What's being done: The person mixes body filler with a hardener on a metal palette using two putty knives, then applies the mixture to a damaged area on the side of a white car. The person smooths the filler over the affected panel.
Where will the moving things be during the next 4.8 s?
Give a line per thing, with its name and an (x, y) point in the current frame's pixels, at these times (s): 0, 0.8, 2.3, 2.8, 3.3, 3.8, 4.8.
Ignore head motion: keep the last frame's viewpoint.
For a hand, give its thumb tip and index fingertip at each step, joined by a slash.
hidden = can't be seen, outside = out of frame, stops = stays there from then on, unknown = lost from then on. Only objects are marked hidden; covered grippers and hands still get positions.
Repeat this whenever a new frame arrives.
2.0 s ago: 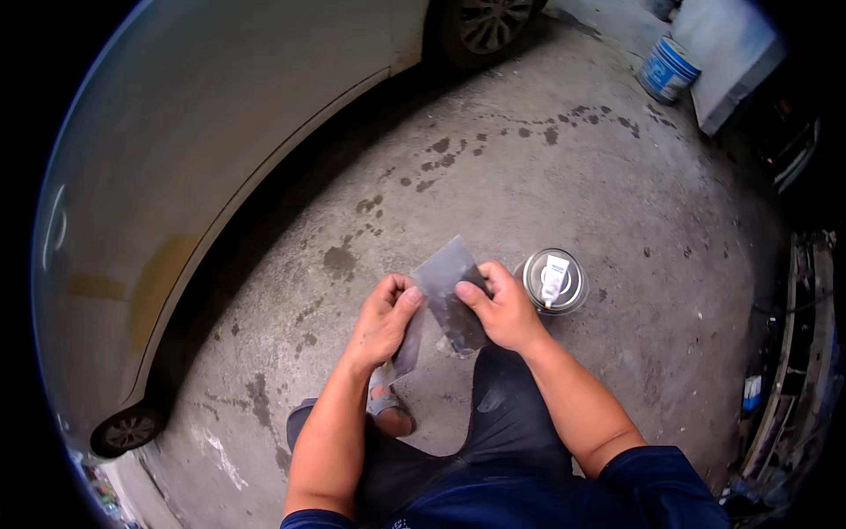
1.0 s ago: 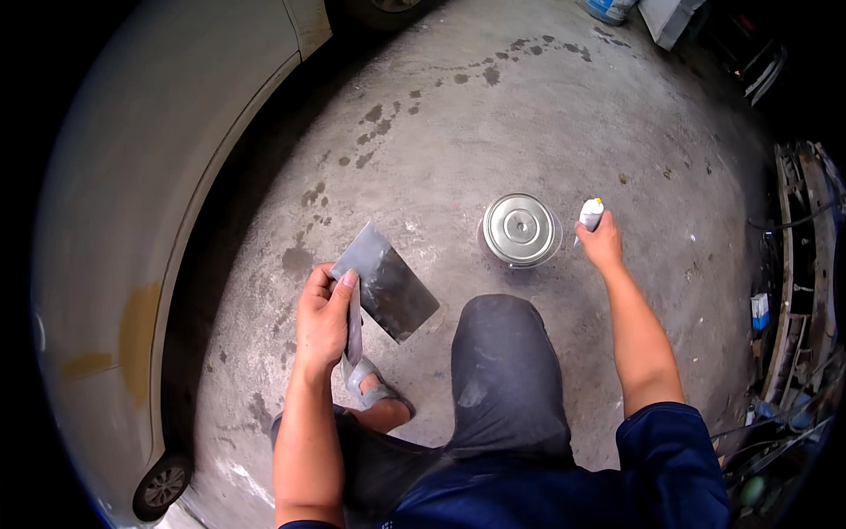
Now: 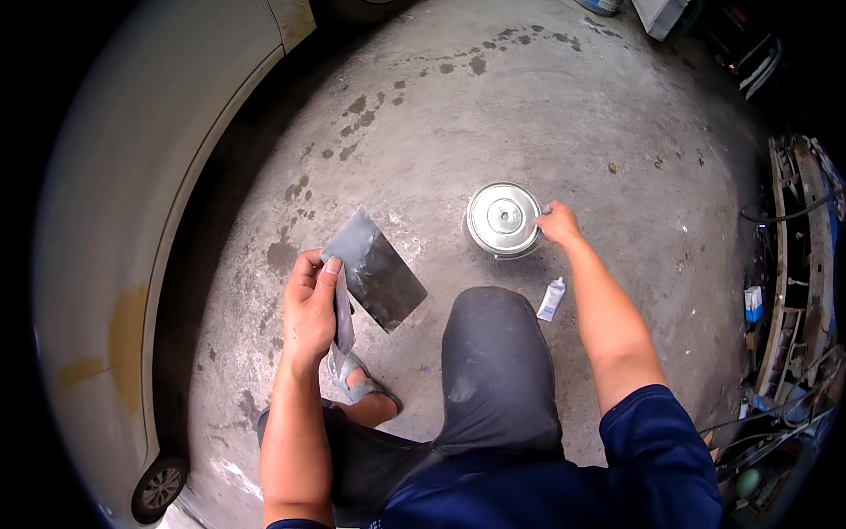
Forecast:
mottled steel putty scraper: (375, 270) (379, 280) (406, 254) (536, 214) (491, 204) (486, 220) (558, 223)
smooth steel palette blade: (344, 313) (342, 315) (342, 306) (341, 317) (334, 327) (331, 333) (393, 300)
round metal can lid: (504, 217) (501, 218) (577, 345) stops
left hand: (335, 260)/(337, 261) (339, 264)/(339, 265) (341, 243)/(345, 254) (337, 248)/(344, 264) (319, 269)/(328, 263) (311, 275)/(329, 320) (395, 249)/(396, 271)
right hand: (539, 219)/(546, 210) (531, 220)/(540, 213) (526, 277)/(523, 269) (545, 224)/(544, 202) (501, 209)/(491, 196) (492, 227)/(480, 217) (571, 231)/(564, 216)

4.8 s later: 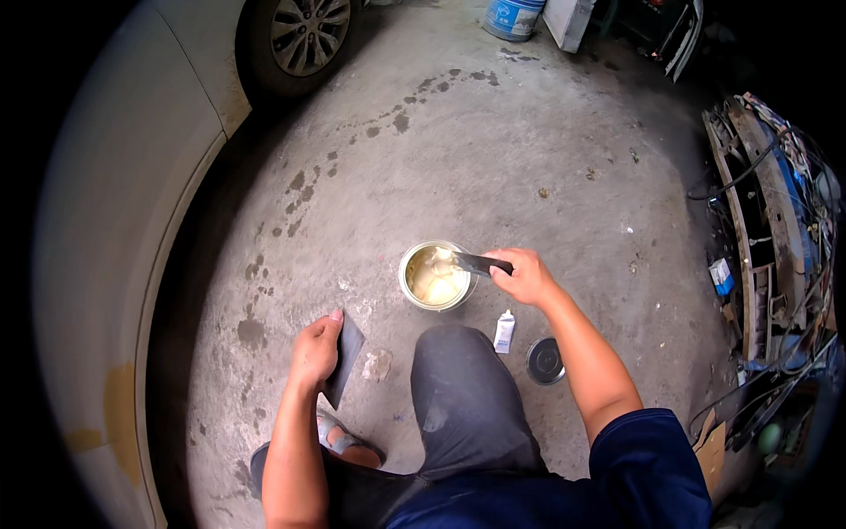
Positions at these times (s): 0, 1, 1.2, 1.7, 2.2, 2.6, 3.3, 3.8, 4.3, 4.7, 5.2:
mottled steel putty scraper: (481, 264) (400, 322) (390, 314) (372, 293) (384, 266) (388, 288) (373, 309) (374, 244) (356, 296) (350, 294) (388, 335)
smooth steel palette blade: (344, 360) (348, 343) (346, 343) (347, 334) (337, 311) (323, 302) (322, 327) (299, 296) (302, 295) (289, 291) (316, 297)
left hand: (337, 315)/(343, 334) (339, 335)/(347, 305) (336, 335)/(343, 304) (333, 325)/(340, 298) (319, 315)/(319, 285) (318, 321)/(309, 284) (310, 325)/(314, 286) (283, 303)/(283, 273) (292, 304)/(283, 289) (285, 308)/(267, 290) (304, 299)/(298, 278)
right hand: (494, 270)/(486, 257) (442, 339)/(424, 347) (434, 332)/(411, 341) (417, 308)/(391, 313) (419, 286)/(401, 280) (409, 294)/(405, 264) (396, 309)/(350, 324) (407, 265)/(376, 232) (375, 322)/(347, 283) (376, 321)/(343, 279) (385, 324)/(371, 304)

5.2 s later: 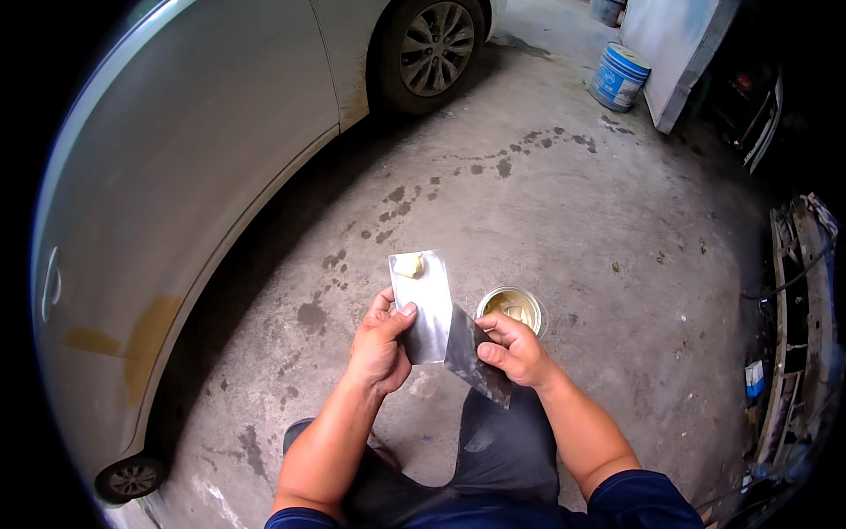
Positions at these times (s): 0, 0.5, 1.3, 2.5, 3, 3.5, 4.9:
mottled steel putty scraper: (476, 357) (477, 330) (463, 308) (410, 294) (413, 295) (402, 275) (399, 283)
smooth steel palette blade: (423, 305) (411, 292) (431, 343) (388, 315) (393, 322) (385, 317) (383, 322)
round metal can lid: (571, 429) (571, 429) (571, 429) (571, 422) (584, 422) (522, 312) (510, 314)
left hand: (413, 304)/(410, 285) (406, 311)/(400, 272) (420, 338)/(429, 312) (375, 317)/(377, 290) (381, 323)/(381, 297) (376, 319)/(374, 295) (373, 324)/(371, 300)
right hand: (479, 347)/(467, 326) (481, 326)/(487, 309) (500, 336)/(475, 322) (580, 435)/(584, 439) (591, 440)/(595, 444) (519, 350)/(517, 345) (529, 342)/(537, 329)

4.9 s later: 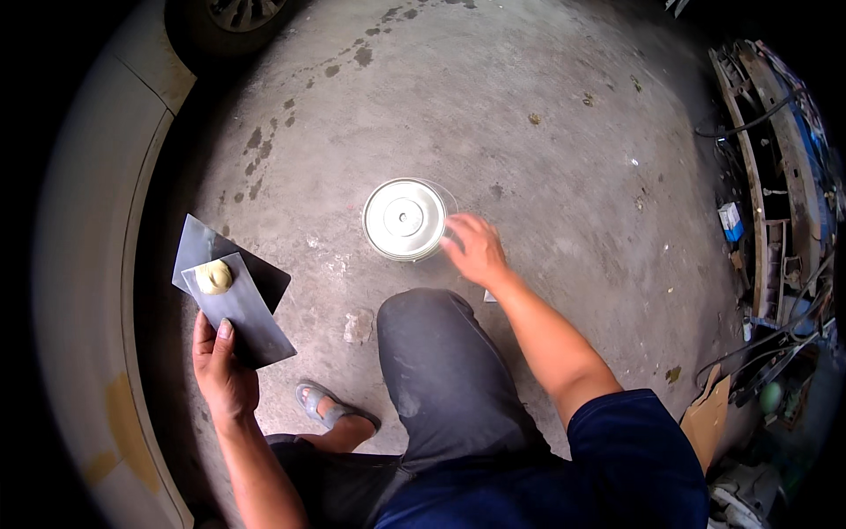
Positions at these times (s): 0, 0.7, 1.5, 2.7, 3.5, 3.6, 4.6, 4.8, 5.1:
mottled steel putty scraper: (235, 257) (225, 255) (213, 243) (209, 239) (213, 238) (213, 238) (210, 238) (203, 246) (198, 248)
smooth steel palette blade: (239, 312) (260, 316) (261, 275) (250, 284) (253, 283) (254, 283) (254, 282) (247, 290) (238, 297)
white hardener tube: (489, 295) (499, 278) (323, 273) (230, 310) (240, 305) (240, 306) (299, 256) (390, 212) (400, 215)
left hand: (225, 324)/(219, 293) (248, 327)/(245, 299) (249, 284)/(241, 265) (242, 293)/(235, 270) (244, 292)/(237, 269) (245, 291)/(239, 268) (242, 293)/(240, 268) (233, 298)/(230, 274) (228, 306)/(223, 282)
right hand: (446, 242)/(452, 222) (499, 272)/(514, 263) (345, 214)/(343, 188) (259, 252)/(247, 241) (265, 258)/(252, 251) (265, 258)/(252, 251) (318, 209)/(314, 192) (393, 184)/(394, 171) (417, 216)/(416, 205)

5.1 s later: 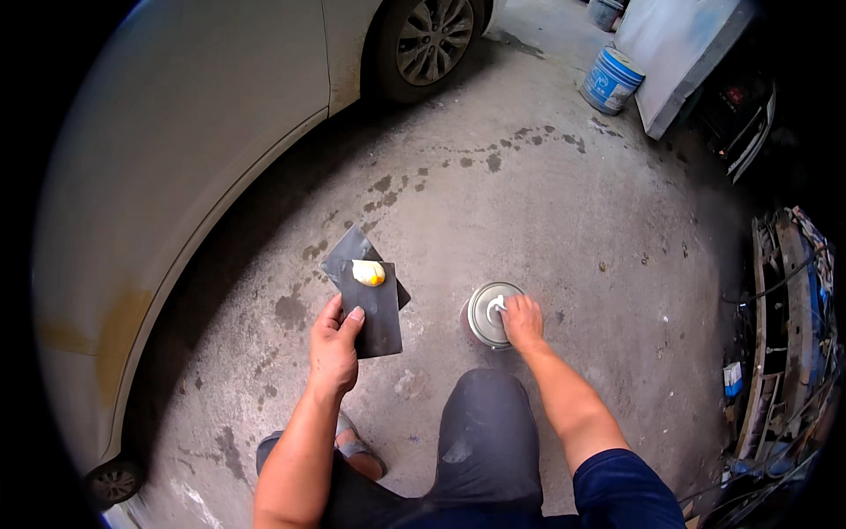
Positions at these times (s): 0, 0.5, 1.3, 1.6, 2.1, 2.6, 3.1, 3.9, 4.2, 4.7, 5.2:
mottled steel putty scraper: (354, 251) (296, 289) hidden hidden hidden hidden hidden hidden hidden hidden hidden
smooth steel palette blade: (370, 309) (325, 364) hidden hidden hidden hidden hidden hidden hidden hidden hidden
white hardener tube: (498, 307) (502, 325) stops
left hand: (360, 312)/(357, 290) (314, 371)/(314, 340) unknown
right hand: (502, 313)/(506, 304) (498, 378)/(507, 373) unknown

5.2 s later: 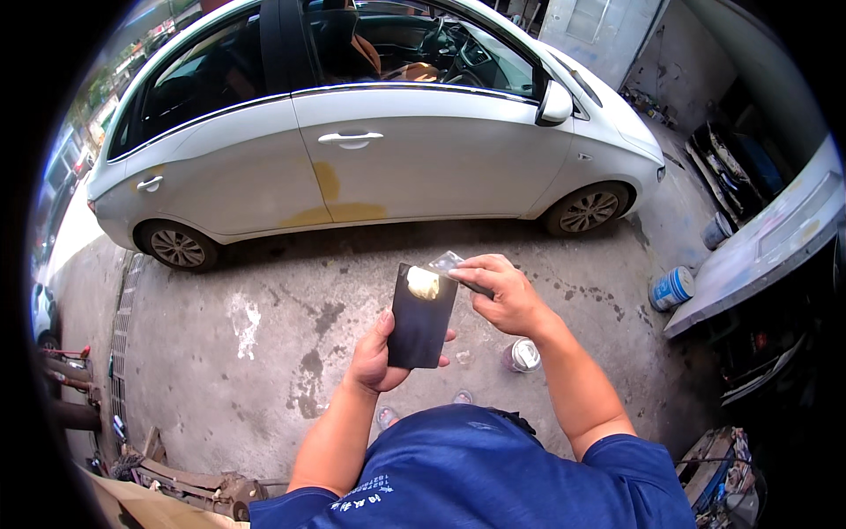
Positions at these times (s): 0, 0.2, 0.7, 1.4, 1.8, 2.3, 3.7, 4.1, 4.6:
mottled steel putty scraper: (456, 268) (417, 289) (423, 277) (462, 296) (445, 289) (455, 340) (419, 298) (435, 287) (480, 313)
smooth steel palette blade: (420, 317) (402, 302) (404, 322) (412, 329) (417, 332) (405, 306) (399, 306) (403, 315) (399, 305)
left hand: (383, 309)/(423, 294) (384, 300)/(403, 277) (368, 302)/(416, 291) (412, 309)/(421, 280) (376, 311)/(423, 302) (386, 307)/(394, 280) (385, 310)/(401, 285) (374, 307)/(409, 291) (368, 305)/(407, 280)
right hand: (476, 294)/(453, 274) (451, 314)/(426, 293) (470, 304)/(437, 295) (473, 287)/(462, 257) (477, 305)/(447, 294) (465, 327)/(452, 302) (451, 323)/(428, 303) (471, 318)/(440, 303) (492, 320)/(482, 289)

